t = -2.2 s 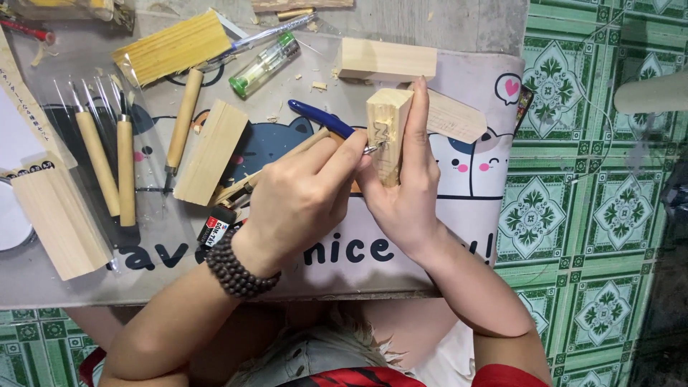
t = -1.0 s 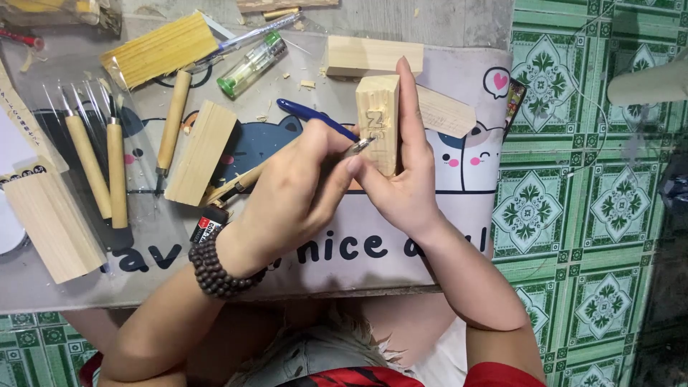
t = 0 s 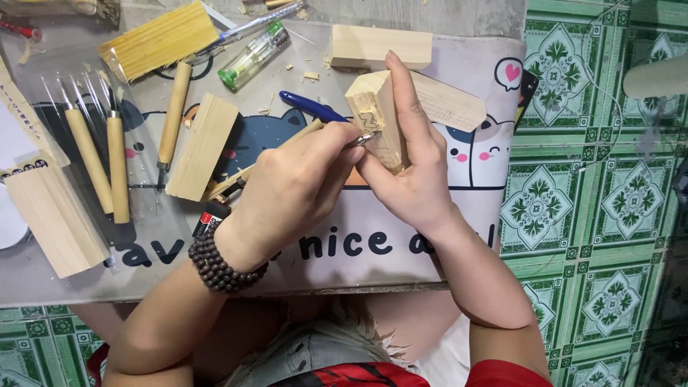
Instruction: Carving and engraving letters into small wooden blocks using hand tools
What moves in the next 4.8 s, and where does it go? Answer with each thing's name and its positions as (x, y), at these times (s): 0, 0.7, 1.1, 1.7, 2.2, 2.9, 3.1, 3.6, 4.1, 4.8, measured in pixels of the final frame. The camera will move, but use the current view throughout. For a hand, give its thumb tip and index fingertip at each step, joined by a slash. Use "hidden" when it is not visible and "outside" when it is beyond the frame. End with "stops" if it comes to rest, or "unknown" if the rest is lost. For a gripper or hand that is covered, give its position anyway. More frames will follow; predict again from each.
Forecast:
wooden block with carved letters: (376, 118) (365, 126) (368, 123) (371, 126) (373, 125) (382, 118) (370, 128) (368, 134) (364, 138) (362, 140)
black-handled craft knife: (355, 142) (352, 146) (352, 144) (350, 142) (349, 145) (304, 107) (324, 123) (313, 136) (331, 132) (330, 126)
left hand: (354, 154)/(358, 134) (342, 162)/(351, 145) (341, 164)/(350, 153) (351, 154)/(347, 145) (348, 157)/(351, 147) (308, 117)/(312, 60) (324, 126)/(326, 111) (322, 135)/(322, 105) (326, 136)/(330, 101) (324, 138)/(324, 97)
right hand: (361, 151)/(395, 62) (363, 153)/(382, 75) (355, 153)/(389, 82) (361, 158)/(400, 80) (354, 154)/(395, 76) (361, 146)/(398, 66) (349, 161)/(371, 72) (357, 161)/(362, 95) (351, 160)/(368, 96) (347, 162)/(368, 101)

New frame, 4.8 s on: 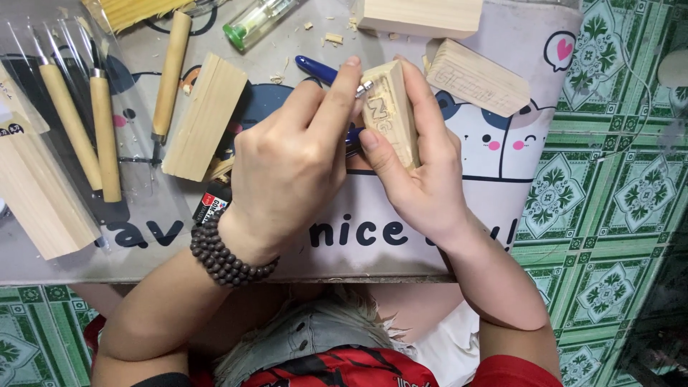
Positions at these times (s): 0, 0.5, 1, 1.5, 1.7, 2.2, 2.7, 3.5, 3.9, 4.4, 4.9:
wooden block with carved letters: (389, 113) (387, 108) (437, 72) (452, 66) (456, 66) (474, 78) (473, 78) (488, 82) stops
black-handled craft knife: (356, 94) (323, 66) (353, 81) (391, 108) (401, 125) (408, 138) (404, 141) (407, 144) (409, 143) (415, 143) (418, 135)
left hand: (347, 107)/(353, 57) (332, 73)/(320, 18) (373, 98)/(352, 118) (381, 116)/(396, 72) (391, 137)/(421, 79) (407, 154)/(411, 87) (402, 150)/(405, 85) (406, 153)/(417, 103) (407, 153)/(405, 135) (406, 158)/(417, 138) (408, 149)/(414, 139)
right hand: (369, 137)/(401, 66) (374, 140)/(400, 75) (439, 103)/(454, 17) (481, 70)/(454, 17) (490, 65)/outside (467, 96)/(493, 11) (468, 100)/(491, 8) (493, 98)/(509, 12) (488, 102)/(515, 14) (483, 104)/(515, 15) (458, 107)/(518, 37)

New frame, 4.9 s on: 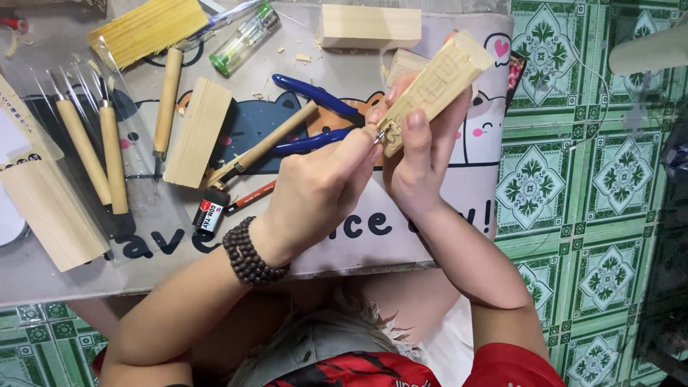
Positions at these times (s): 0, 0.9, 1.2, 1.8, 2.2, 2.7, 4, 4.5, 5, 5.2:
left hand: (371, 152)/(374, 143) (367, 150)/(371, 139) (362, 156)/(375, 126) (373, 151)/(375, 133) (367, 157)/(368, 139) (369, 160)/(371, 142) (372, 154)/(372, 122) (375, 149)/(371, 113) (371, 152)/(374, 124) (372, 157)/(375, 127)
right hand: (411, 112)/(452, 50) (411, 106)/(438, 51) (415, 106)/(432, 52) (422, 111)/(447, 53) (434, 101)/(422, 41) (420, 108)/(427, 44) (419, 115)/(445, 48) (425, 118)/(464, 66) (433, 111)/(438, 46) (434, 109)/(431, 46)

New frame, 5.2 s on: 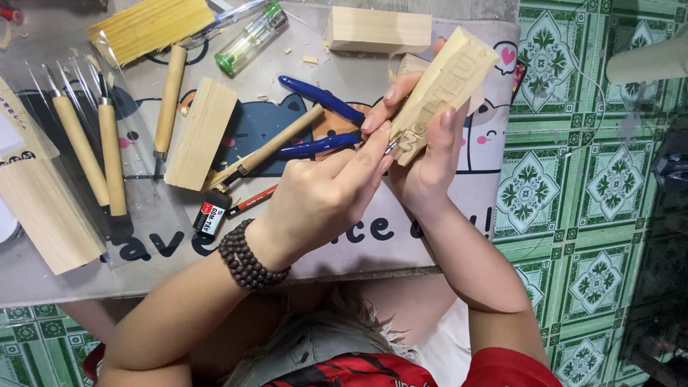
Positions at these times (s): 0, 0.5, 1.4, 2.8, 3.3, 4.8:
wooden block with carved letters: (443, 95) (444, 102) (440, 103) (451, 112) (445, 111) (444, 101)
left hand: (380, 156)/(385, 125) (381, 149)/(380, 115) (376, 154)/(380, 116) (379, 173)/(379, 131) (378, 169)/(382, 133) (377, 165)/(381, 120)
right hand: (446, 109)/(443, 44) (442, 117)/(456, 59) (436, 117)/(446, 58) (437, 128)/(467, 66) (438, 121)/(453, 65) (454, 115)/(450, 53)

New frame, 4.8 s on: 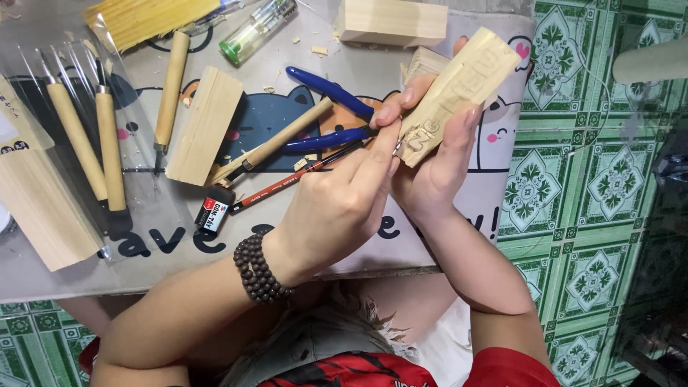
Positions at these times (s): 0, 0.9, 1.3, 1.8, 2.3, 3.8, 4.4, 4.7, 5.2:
wooden block with carved letters: (457, 96) (421, 86) (399, 87) (434, 88) (423, 84) (391, 94) (406, 86) (418, 93) (415, 92)
black-handled craft knife: (394, 151) (376, 141) (389, 135) (374, 140) (395, 133) (383, 141) (386, 135) (390, 140) (395, 138)
left hand: (386, 161)/(392, 114) (365, 156)/(391, 127) (354, 152)/(380, 126) (379, 139)/(395, 113) (363, 142)/(385, 113) (373, 141)/(361, 145) (365, 140)/(375, 124) (367, 145)/(383, 123) (371, 138)/(387, 119)
right hand: (469, 110)/(465, 44) (455, 77)/(424, 37) (434, 85)/(408, 44) (466, 91)/(439, 47) (461, 75)/(424, 40) (427, 75)/(389, 39) (442, 85)/(416, 42) (450, 94)/(431, 47) (454, 84)/(419, 41)

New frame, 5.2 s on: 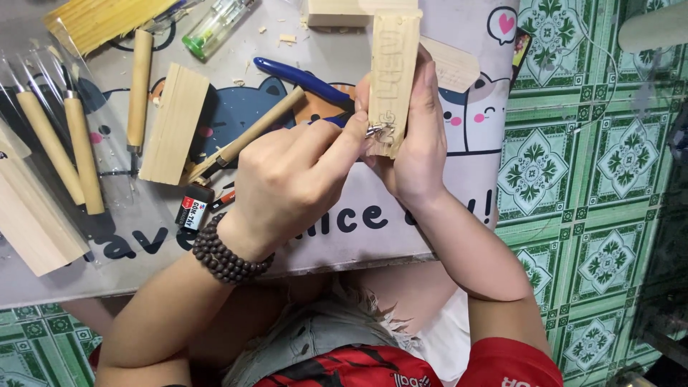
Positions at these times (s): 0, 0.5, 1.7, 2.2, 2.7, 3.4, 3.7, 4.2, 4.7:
wooden block with carved letters: (392, 83) (398, 83) (401, 87) (395, 83) (432, 64) (384, 158) (340, 160) (327, 174) (322, 165)
black-handled craft knife: (368, 132) (370, 134) (375, 141) (365, 136) (330, 110) (222, 57) (199, 86) stops
wooden-handled carving chisel: (258, 126) (258, 126) (258, 126) (258, 126) (255, 118) (252, 109) (159, 90) (274, 192) (284, 212)
left hand: (347, 133)/(361, 113) (358, 138)/(362, 115) (357, 148)/(367, 123) (350, 130)/(357, 121) (340, 112)/(326, 120) (229, 112)/(219, 114) (213, 155)/(201, 136) (291, 191)/(284, 187) (289, 215)/(303, 179)
right hand: (431, 72)/(394, 29) (429, 81)/(404, 35) (438, 85)/(406, 44) (429, 91)/(404, 43) (470, 65)/(400, 65) (391, 181)/(411, 153) (356, 178)/(358, 139) (364, 146)/(354, 125) (351, 156)/(351, 141)

